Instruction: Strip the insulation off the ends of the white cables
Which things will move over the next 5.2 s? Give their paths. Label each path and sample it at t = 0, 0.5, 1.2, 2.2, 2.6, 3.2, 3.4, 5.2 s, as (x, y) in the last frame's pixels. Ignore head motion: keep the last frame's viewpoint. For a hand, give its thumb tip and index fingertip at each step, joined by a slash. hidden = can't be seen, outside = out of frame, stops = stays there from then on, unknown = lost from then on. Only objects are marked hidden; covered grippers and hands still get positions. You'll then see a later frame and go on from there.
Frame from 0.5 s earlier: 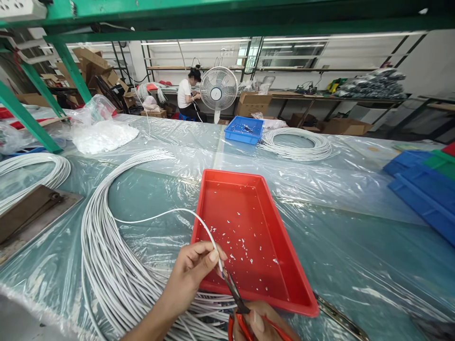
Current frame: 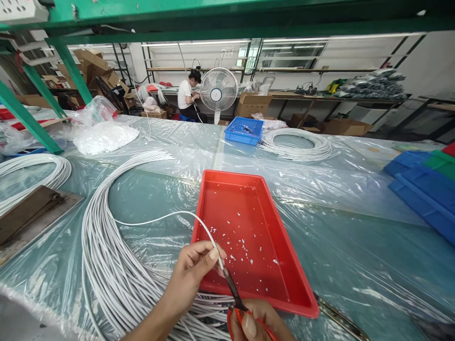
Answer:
red-handled scissors: hidden (264, 304) (251, 292) (258, 293) (268, 269) (287, 297) (284, 283) (246, 308)
single white cable: (178, 212) (177, 211) (173, 219) (175, 219) (177, 229) (180, 256) (182, 252) (177, 224)
left hand: (220, 248)/(230, 258) (222, 251)/(231, 258) (226, 262)/(237, 265) (225, 257)/(231, 264) (227, 251)/(227, 264) (235, 267)/(239, 256) (234, 259)/(240, 265) (221, 247)/(226, 247)

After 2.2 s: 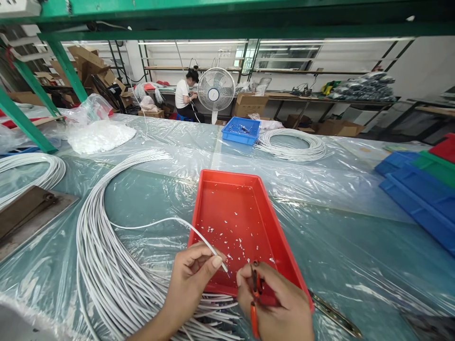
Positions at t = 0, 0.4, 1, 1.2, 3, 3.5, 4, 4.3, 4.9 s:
red-handled scissors: (255, 292) (265, 268) (283, 296) (280, 282) (243, 307) hidden hidden hidden (258, 291)
single white cable: (173, 219) (174, 229) (178, 256) (180, 253) (174, 224) (174, 225) (175, 223) (175, 222) (175, 244)
left hand: (223, 256)/(228, 264) (225, 251)/(224, 264) (232, 267)/(236, 256) (231, 259)/(238, 265) (218, 247)/(224, 247) (220, 250)/(225, 249) (221, 248)/(226, 249) (220, 247)/(226, 251) (220, 259)/(225, 265)
right hand: (242, 276)/(240, 277) (261, 265)/(250, 249) (257, 274)/(256, 282) (254, 269)/(255, 282) (246, 323)/outside unknown

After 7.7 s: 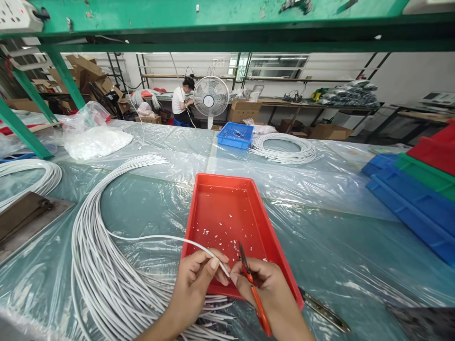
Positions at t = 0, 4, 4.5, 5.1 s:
red-handled scissors: (252, 287) hidden hidden (247, 295)
single white cable: (173, 238) (168, 222) (168, 223) (167, 232)
left hand: (221, 257)/(230, 261) (211, 248)/(224, 251) (210, 248)/(223, 251) (213, 254)/(223, 257)

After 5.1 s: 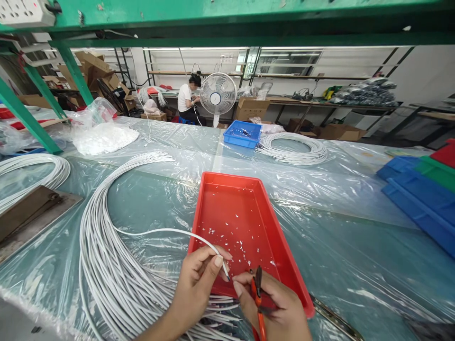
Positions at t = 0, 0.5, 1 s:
red-handled scissors: (258, 298) (248, 295) (241, 287)
single white cable: (176, 230) (174, 239) (174, 243)
left hand: (223, 254)/(233, 258) (224, 261)/(232, 265) (226, 262)/(236, 272)

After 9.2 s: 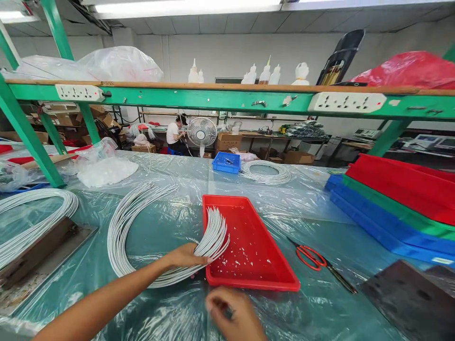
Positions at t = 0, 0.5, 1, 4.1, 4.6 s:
bundle of white cables: (124, 265) (119, 277) (120, 267) (131, 246) (131, 254)
left hand: (213, 264)/(208, 264) (209, 271)/(200, 277) (207, 259)/(210, 250) (204, 264)/(209, 249) (219, 235)/(216, 239)
right hand: (211, 305)/(208, 307) (242, 295)/(244, 284) (242, 290)/(244, 282) unknown

